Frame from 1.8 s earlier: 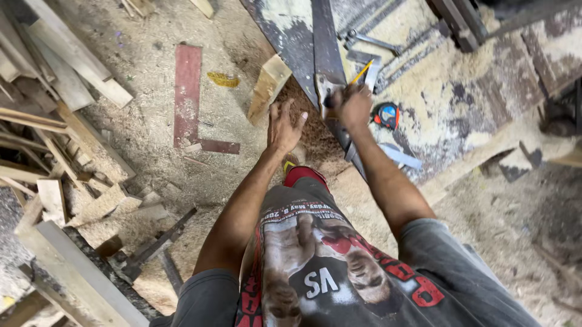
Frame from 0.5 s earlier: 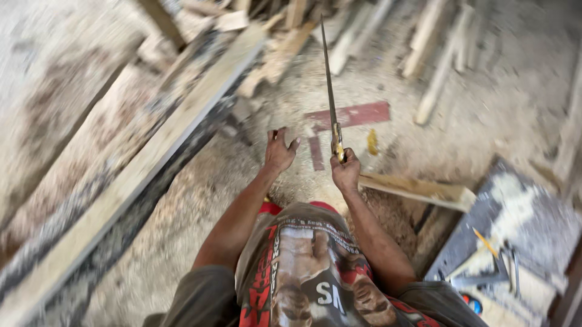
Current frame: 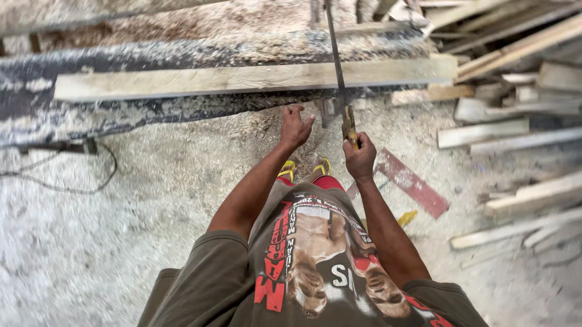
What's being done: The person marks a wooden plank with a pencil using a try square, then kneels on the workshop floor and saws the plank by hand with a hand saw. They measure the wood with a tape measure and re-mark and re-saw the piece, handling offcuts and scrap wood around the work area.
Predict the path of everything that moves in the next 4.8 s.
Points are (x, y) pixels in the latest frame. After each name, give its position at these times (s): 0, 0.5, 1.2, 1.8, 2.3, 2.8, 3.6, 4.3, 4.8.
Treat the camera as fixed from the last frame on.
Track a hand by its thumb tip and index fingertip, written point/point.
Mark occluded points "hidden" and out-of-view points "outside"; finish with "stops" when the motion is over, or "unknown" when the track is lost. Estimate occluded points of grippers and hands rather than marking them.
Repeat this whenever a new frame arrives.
hand saw with wooden handle: (340, 77) (304, 47) (293, 26) (283, 29) (286, 65) (377, 104) (513, 151) (507, 39) (491, 34)
long pale wooden plank: (255, 78) (255, 78) (249, 76) (247, 92) (230, 112) (268, 111) (406, 106) (415, 65) (417, 65)
left hand: (317, 112)/(303, 101) (281, 82)/(267, 98) (255, 39)/(242, 93) (262, 71)/(256, 86) (273, 108)/(243, 115) (289, 146)/(261, 126) (389, 133)/(392, 96) (445, 65)/(449, 49) (445, 67)/(453, 38)
right hand: (345, 139)/(349, 141) (330, 98)/(335, 97) (310, 71)/(316, 69) (313, 78)/(317, 77) (331, 124)/(334, 120) (356, 179)/(359, 180) (471, 173)/(470, 180) (484, 98)/(486, 104) (492, 92)/(496, 89)

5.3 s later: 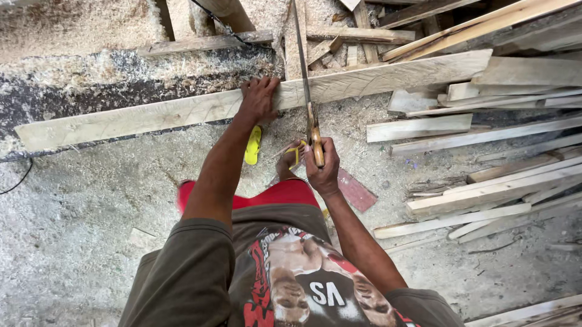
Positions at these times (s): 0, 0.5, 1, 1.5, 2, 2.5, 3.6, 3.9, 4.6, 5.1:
hand saw with wooden handle: (305, 82) (301, 91) (298, 91) (295, 94) (295, 94) (294, 83) (294, 97) (297, 141) (294, 127) (295, 141)
left hand: (278, 115)/(282, 75) (280, 119)/(284, 80) (295, 88)/(280, 83) (296, 86)/(279, 85) (296, 86)/(279, 83) (296, 85)/(279, 82) (295, 89)/(278, 82) stops
right hand: (308, 147)/(313, 146) (304, 152)/(310, 152) (298, 159)/(314, 147) (295, 158)/(308, 142) (295, 163)/(308, 146) (290, 150)/(305, 127) (293, 150)/(305, 132) (300, 214)/(310, 193) (298, 192)/(309, 171) (297, 209)/(309, 186)

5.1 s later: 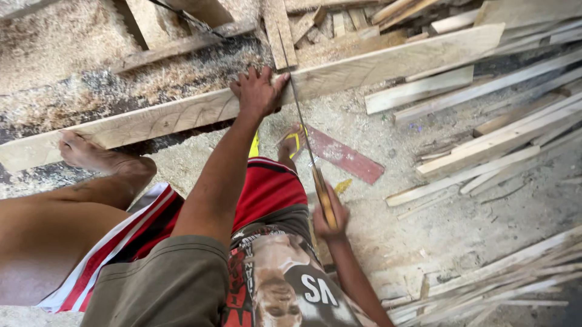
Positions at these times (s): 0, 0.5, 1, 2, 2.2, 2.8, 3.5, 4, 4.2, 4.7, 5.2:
hand saw with wooden handle: (304, 129) (307, 142) (306, 142) (297, 111) (301, 131) (297, 116) (281, 53) (282, 58) (292, 94) (284, 68) (280, 51)
left hand: (288, 74)/(272, 72) (289, 74)/(270, 71) (288, 77)/(268, 69) (279, 115)/(270, 75) (276, 114)/(269, 76) (269, 114)/(270, 75) (273, 112)/(268, 71) (272, 113)/(269, 68) (278, 114)/(269, 75) (280, 110)/(271, 70) (275, 113)/(271, 73)
right hand: (318, 198)/(327, 174) (321, 208)/(328, 181) (318, 211)/(329, 186) (307, 170)/(314, 139) (314, 200)/(322, 173) (309, 177)/(319, 147) (283, 99)/(294, 68) (288, 113)/(297, 86) (292, 147)/(306, 117) (285, 115)/(297, 85) (274, 100)/(287, 75)

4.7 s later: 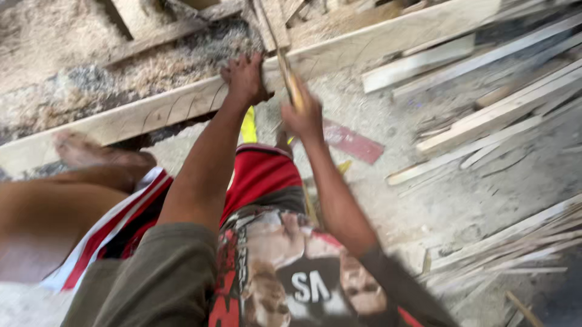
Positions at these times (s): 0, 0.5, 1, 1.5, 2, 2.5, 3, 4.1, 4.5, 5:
hand saw with wooden handle: (276, 45) (270, 28) (270, 28) (275, 37) (289, 80) (301, 119) (304, 131) (307, 137) (285, 63) (275, 37)
right hand: (280, 96)/(291, 63) (268, 80)/(280, 53) (277, 79)/(284, 50) (285, 96)/(296, 66) (297, 130)/(306, 96) (309, 179)/(321, 141) (315, 189)/(325, 160) (320, 202)/(327, 166) (285, 122)/(293, 88) (281, 91)/(289, 71)

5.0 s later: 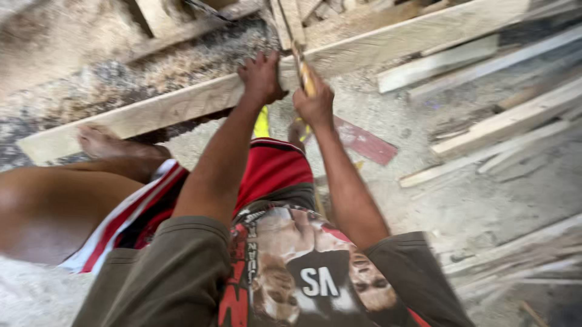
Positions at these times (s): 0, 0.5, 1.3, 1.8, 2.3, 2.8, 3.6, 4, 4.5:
hand saw with wooden handle: (290, 36) (287, 25) (314, 124) (306, 89) (297, 58) (288, 33) (314, 122) (288, 33) (288, 34)
right hand: (293, 89)/(302, 69) (288, 69)/(293, 54) (318, 189)/(337, 161) (313, 153)/(325, 120) (295, 96)/(308, 69) (290, 65)/(299, 53) (328, 184)/(336, 152) (290, 74)/(299, 51) (290, 72)/(293, 58)

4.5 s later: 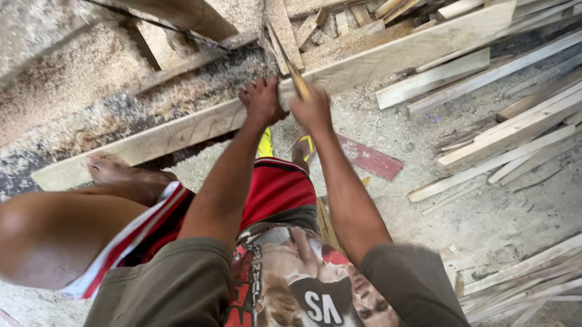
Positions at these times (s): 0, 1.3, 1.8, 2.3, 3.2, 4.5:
hand saw with wooden handle: (286, 60) (293, 72) (287, 60) (295, 78) (316, 148) (322, 166)
left hand: (281, 115)/(276, 75) (287, 116)/(279, 79) (283, 119)/(278, 81) (282, 118)/(277, 80) (284, 122)/(273, 81) (343, 106)/(333, 96)
right hand: (290, 95)/(293, 82) (293, 110)/(303, 84) (289, 97)/(293, 73) (300, 124)/(304, 101) (333, 211)/(342, 183) (335, 217)/(340, 188)

